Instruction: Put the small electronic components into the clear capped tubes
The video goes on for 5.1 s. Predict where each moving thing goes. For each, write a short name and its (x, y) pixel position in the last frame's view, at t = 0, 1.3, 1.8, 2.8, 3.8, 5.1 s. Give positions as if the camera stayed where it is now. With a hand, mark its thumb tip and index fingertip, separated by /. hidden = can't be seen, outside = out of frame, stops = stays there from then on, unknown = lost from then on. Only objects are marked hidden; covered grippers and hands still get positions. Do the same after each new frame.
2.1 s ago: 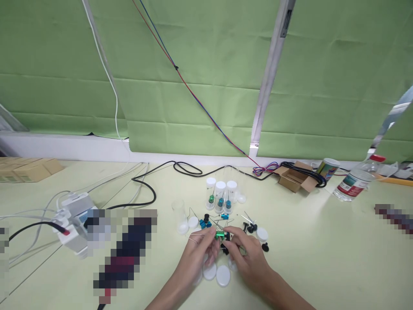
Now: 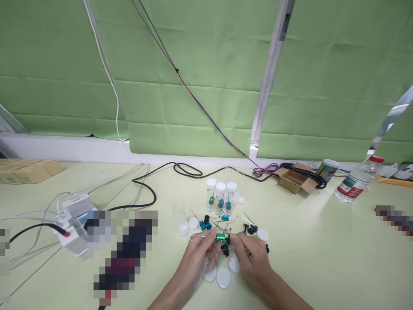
green component with wire leads: (221, 237) (223, 240) (218, 233) (226, 245) stops
left hand: (219, 230)/(218, 251) (222, 231)/(220, 253) (217, 226)/(218, 247) (224, 235)/(222, 260) (226, 238)/(222, 267) (223, 236)/(220, 263)
right hand: (234, 238)/(235, 253) (233, 237)/(237, 257) (229, 243)/(224, 229) (237, 236)/(227, 242) (235, 241)/(225, 248) (234, 238)/(231, 253)

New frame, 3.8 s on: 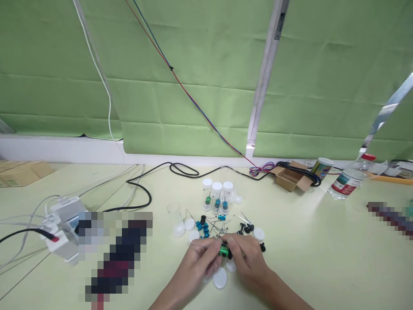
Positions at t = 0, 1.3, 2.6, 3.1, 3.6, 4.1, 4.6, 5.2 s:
green component with wire leads: (224, 251) (222, 248) (219, 242) (214, 235) (217, 240) (216, 236) (221, 244) (215, 236)
left hand: (222, 239)/(218, 268) (219, 237)/(217, 264) (217, 233)/(216, 257) (214, 228)/(212, 247) (216, 231)/(216, 252) (215, 230)/(215, 248) (219, 234)/(218, 260) (214, 228)/(213, 248)
right hand: (231, 241)/(221, 249) (231, 238)/(228, 253) (230, 239)/(230, 258) (222, 246)/(219, 232) (226, 244)/(221, 247) (223, 247)/(219, 235) (228, 243)/(230, 262) (221, 249)/(218, 235)

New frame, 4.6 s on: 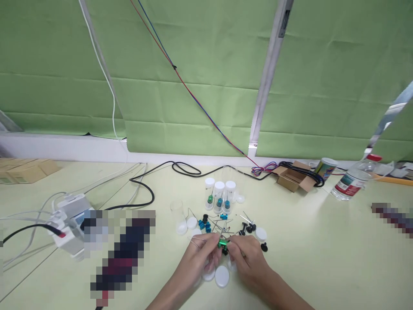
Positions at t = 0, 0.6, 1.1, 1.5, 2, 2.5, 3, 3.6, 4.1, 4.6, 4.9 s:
green component with wire leads: (223, 243) (217, 234) (222, 240) (220, 238) (220, 237) (222, 239) (221, 240) (221, 236) (218, 235) (216, 232) (212, 232)
left hand: (221, 233)/(220, 258) (216, 227)/(216, 246) (220, 231)/(218, 256) (218, 229)/(217, 250) (218, 229)/(217, 253) (222, 232)/(218, 256) (222, 231)/(218, 254) (224, 246)/(224, 242) (224, 238)/(219, 252) (220, 236)/(218, 239) (216, 234)/(214, 238)
right hand: (230, 242)/(232, 260) (223, 248)/(220, 233) (228, 242)/(229, 258) (230, 239)/(226, 248) (225, 245)/(220, 237) (227, 245)/(222, 246) (226, 247)/(220, 243) (228, 245)/(223, 239) (225, 244)/(222, 239) (221, 251)/(220, 245) (223, 230)/(219, 236)

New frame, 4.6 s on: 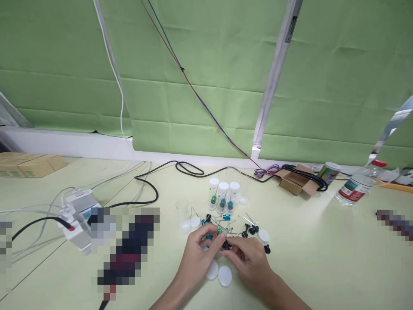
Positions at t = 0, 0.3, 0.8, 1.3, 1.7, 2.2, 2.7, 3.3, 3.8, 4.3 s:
green component with wire leads: (220, 231) (217, 230) (214, 231) (223, 215) (229, 206) (229, 206) (228, 202) (221, 215) (218, 217) (215, 218)
clear plastic tube: (184, 215) (184, 215) (184, 215) (184, 215) (184, 215) (183, 219) (192, 225) (203, 233) stops
left hand: (224, 234)/(222, 238) (221, 233)/(218, 237) (216, 232)/(215, 236) (207, 227)/(205, 218) (190, 215)/(171, 205) (191, 216)/(181, 207) (198, 220)/(198, 209) (212, 229)/(216, 213) stops
right hand: (225, 249)/(224, 244) (228, 229)/(223, 235) (207, 215)/(213, 228) (221, 198)/(226, 212) (229, 191)/(236, 205) (229, 190)/(235, 204) (234, 185)/(238, 197) (228, 191)/(233, 203) (224, 195)/(231, 205) (223, 199)/(228, 208)

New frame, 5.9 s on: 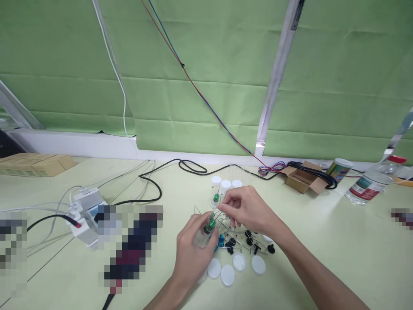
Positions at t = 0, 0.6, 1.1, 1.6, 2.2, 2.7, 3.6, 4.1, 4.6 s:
green component with wire leads: (210, 226) (210, 226) (208, 227) (208, 228) (207, 230) (207, 232) (205, 234) (204, 236) (205, 238)
left hand: (215, 227)/(216, 216) (215, 228)/(216, 216) (215, 228)/(215, 214) (215, 227)/(215, 214) (216, 228)/(216, 214) (216, 230)/(217, 216) (215, 231)/(217, 217) (215, 232)/(218, 219) (215, 236)/(221, 221)
right hand: (219, 206)/(227, 217) (219, 207)/(226, 218) (217, 209)/(224, 220) (220, 202)/(224, 211) (221, 208)/(234, 219) (223, 209)/(236, 222) (221, 213)/(236, 225) (218, 218)/(235, 227) (220, 222)/(233, 232)

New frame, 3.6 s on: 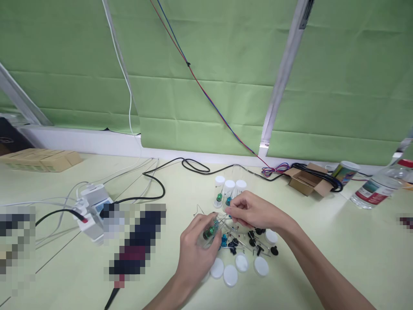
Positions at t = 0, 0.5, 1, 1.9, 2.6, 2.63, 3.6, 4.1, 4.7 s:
green component with wire leads: (209, 232) (207, 235) (208, 237) (207, 245) (206, 245) (206, 244) (205, 229) (203, 231) (202, 225)
clear plastic tube: (209, 233) (211, 234) (214, 234) (215, 239) (213, 240) (213, 240) (211, 228) (208, 230) (205, 223)
left hand: (219, 230)/(221, 217) (218, 232)/(222, 218) (219, 235)/(225, 220) (218, 246)/(224, 228) (219, 244)/(223, 227) (219, 244)/(223, 227) (218, 230)/(222, 216) (217, 230)/(222, 218) (213, 225)/(216, 211)
right hand: (225, 212)/(240, 225) (222, 217)/(239, 227) (225, 221)/(237, 231) (233, 234)/(238, 245) (229, 234)/(239, 241) (229, 234)/(239, 240) (218, 227)/(233, 230) (217, 228)/(232, 232) (214, 218)/(228, 225)

